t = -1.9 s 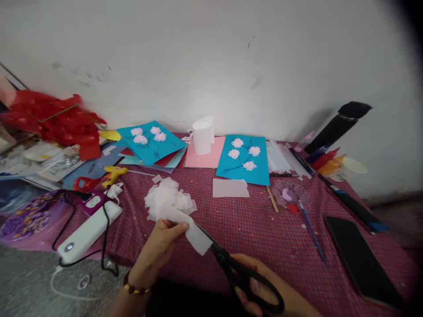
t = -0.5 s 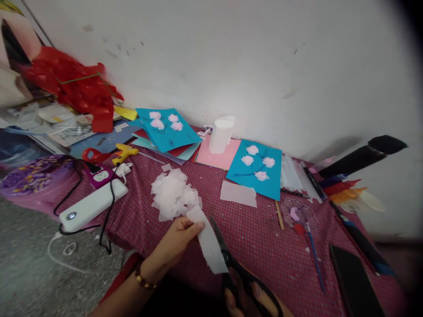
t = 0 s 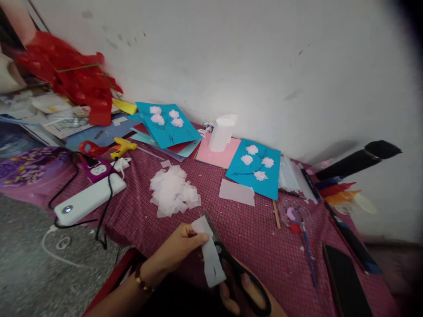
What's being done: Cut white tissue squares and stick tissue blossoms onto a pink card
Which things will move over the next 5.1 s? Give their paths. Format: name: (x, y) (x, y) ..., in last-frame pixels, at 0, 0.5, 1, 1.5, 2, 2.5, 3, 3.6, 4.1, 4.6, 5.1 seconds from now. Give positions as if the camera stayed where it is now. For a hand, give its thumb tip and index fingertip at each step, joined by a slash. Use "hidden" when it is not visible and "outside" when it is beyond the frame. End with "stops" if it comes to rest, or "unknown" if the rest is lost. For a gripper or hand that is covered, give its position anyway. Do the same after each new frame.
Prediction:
black-handled scissors: (223, 254) (241, 249) (263, 249) stops
folded white tissue strip: (210, 252) (197, 232) (208, 221) (211, 241) (206, 241) (203, 206) (210, 179) (209, 177) stops
long white tissue strip: hidden hidden hidden hidden hidden (218, 219) (219, 233) (225, 231) (231, 234) stops
wide white tissue sheet: (237, 193) (237, 193) (237, 193) (237, 193) (237, 193) (237, 193) (237, 193) (240, 189) (208, 247) (199, 259) (196, 263)
left hand: (210, 237)/(211, 248) (201, 225)/(201, 217) (214, 218)/(214, 221) (216, 241)/(222, 244) (208, 239)/(214, 220) (212, 192)/(211, 193) (223, 165)/(224, 163) (237, 184)/(234, 181) (198, 231)/(195, 217) (183, 252)/(192, 245) (182, 249)/(185, 250)
right hand: (244, 273)/(220, 290) (254, 280)/(236, 251) (279, 271)/(274, 250) (225, 248)/(224, 236) (216, 239)/(214, 243) (241, 221)/(239, 227) (243, 239)/(242, 244) (262, 245)/(252, 233) (247, 249)/(218, 239) (217, 254)/(209, 254) (222, 258)/(214, 256)

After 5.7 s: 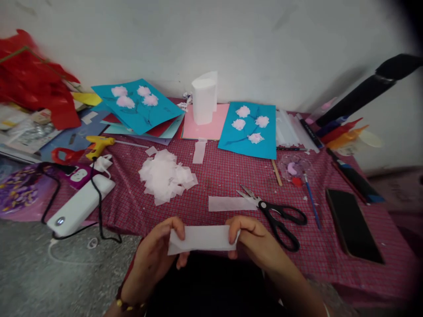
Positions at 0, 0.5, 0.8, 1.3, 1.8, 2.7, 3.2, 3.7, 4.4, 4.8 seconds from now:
black-handled scissors: (266, 208) (266, 208) (266, 208) (266, 208) (266, 208) (291, 207) (233, 234) (220, 234) (215, 236) (216, 237)
wide white tissue sheet: (204, 239) (202, 216) (198, 227) (207, 232) (208, 227) (167, 211) (173, 197) (173, 206) (175, 214) (173, 202)
left hand: (174, 224)/(183, 239) (192, 209)/(186, 197) (185, 220)/(179, 208) (194, 231)/(191, 208) (219, 245)/(220, 231) (168, 215)/(160, 212) (166, 199)/(161, 195) (165, 207)/(159, 202) (173, 214)/(173, 207) (176, 209)/(177, 198)
right hand: (233, 234)/(232, 244) (236, 246)/(220, 251) (242, 252)/(227, 260) (201, 238)/(198, 232) (203, 231)/(201, 227) (294, 227)/(291, 206) (254, 270)/(232, 245) (243, 270)/(222, 249) (238, 265)/(216, 258) (238, 263)/(214, 256)

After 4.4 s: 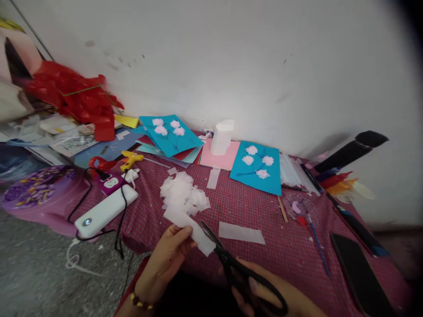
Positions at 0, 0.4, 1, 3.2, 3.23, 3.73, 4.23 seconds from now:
black-handled scissors: (226, 259) (226, 260) (224, 258) (221, 250) (221, 250) (220, 245) hidden
wide white tissue sheet: (192, 231) (190, 219) (190, 225) (208, 249) (208, 249) (207, 243) (193, 229)
left hand: (194, 228)/(192, 223) (195, 225)/(194, 216) (194, 225)/(192, 215) (197, 226)/(199, 235) (198, 228)/(200, 236) (202, 231)/(205, 240) (196, 221)/(195, 216)
right hand: (252, 285)/(227, 282) (251, 285)/(225, 281) (247, 279)/(226, 281) (240, 263)/(220, 269) (241, 263)/(220, 267) (236, 258)/(219, 267) unknown

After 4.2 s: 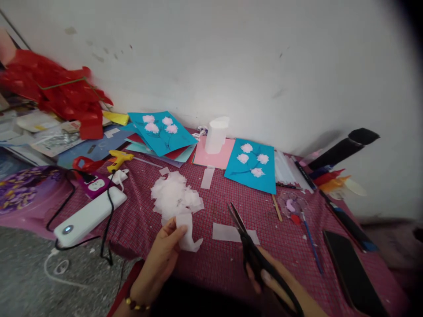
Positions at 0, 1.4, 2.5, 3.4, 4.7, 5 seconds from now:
black-handled scissors: hidden (275, 230) (274, 231) (232, 251) (200, 232) (197, 243)
wide white tissue sheet: (186, 233) (214, 249) (228, 234) (183, 219) (165, 221) (161, 223)
left hand: (188, 226)/(187, 219) (214, 244)/(217, 231) (229, 230)/(227, 233) (184, 221)/(187, 207) (165, 219)/(162, 222) (164, 214)/(162, 216)

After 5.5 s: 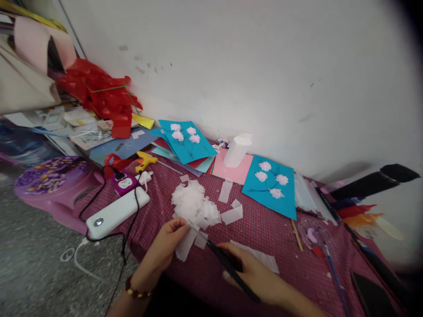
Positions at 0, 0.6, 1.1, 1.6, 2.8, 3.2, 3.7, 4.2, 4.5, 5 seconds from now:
black-handled scissors: (219, 254) (220, 252) (222, 240) (220, 247) (218, 248) (217, 246) (278, 266) (304, 283) (272, 281) (229, 265)
wide white tissue sheet: (186, 241) (188, 239) (185, 220) (193, 223) (192, 223) (190, 222) hidden hidden hidden hidden
creased white tissue strip: (233, 214) (233, 214) (233, 214) (233, 214) (233, 214) (233, 214) (233, 214) (239, 216) (230, 217) (193, 233)
left hand: (193, 226)/(188, 231) (196, 224)/(191, 229) (188, 221)/(188, 219) (197, 224)/(198, 223) (194, 221)/(191, 228) (192, 219)/(189, 226) (221, 208)/(221, 205) (251, 214)/(245, 214) (240, 222)/(237, 218) (199, 237)/(202, 224)
right hand: (224, 280)/(213, 254) (221, 270)/(214, 254) (231, 259)/(221, 256) (231, 266)/(220, 264) (225, 265)/(218, 262) (232, 262)/(219, 265) (303, 299)/(274, 279) outside/(295, 296) outside/(263, 286) (239, 289)/(218, 267)

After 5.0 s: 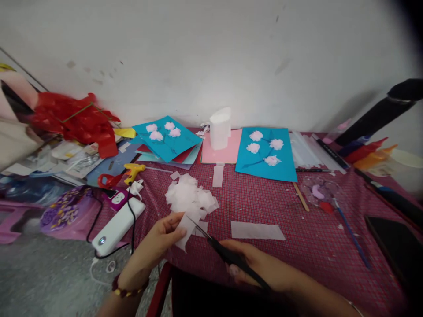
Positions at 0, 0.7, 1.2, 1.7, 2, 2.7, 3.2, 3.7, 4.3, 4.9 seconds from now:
black-handled scissors: (221, 250) (215, 236) (212, 240) (213, 239) (213, 242) (215, 233) (212, 239) (211, 235) (224, 234) (245, 242)
creased white tissue strip: (186, 228) (182, 224) (180, 216) (185, 220) (187, 220) (184, 219) (184, 213) (188, 216) hidden hidden
left hand: (188, 231)/(192, 218) (184, 229)/(188, 225) (181, 213)/(183, 214) (186, 214)/(187, 222) (187, 216)/(188, 225) (184, 217)/(185, 222) (186, 215)/(188, 212) (188, 219)/(191, 203) (184, 191)/(184, 195) (226, 170)/(218, 170)
right hand: (230, 272)/(214, 253) (219, 251)/(214, 246) (223, 255)/(220, 259) (215, 260)/(208, 245) (218, 265)/(209, 242) (214, 246)/(214, 244) (219, 255)/(218, 256) (215, 246)/(216, 248) (242, 247)/(225, 253) (268, 265)/(247, 266)

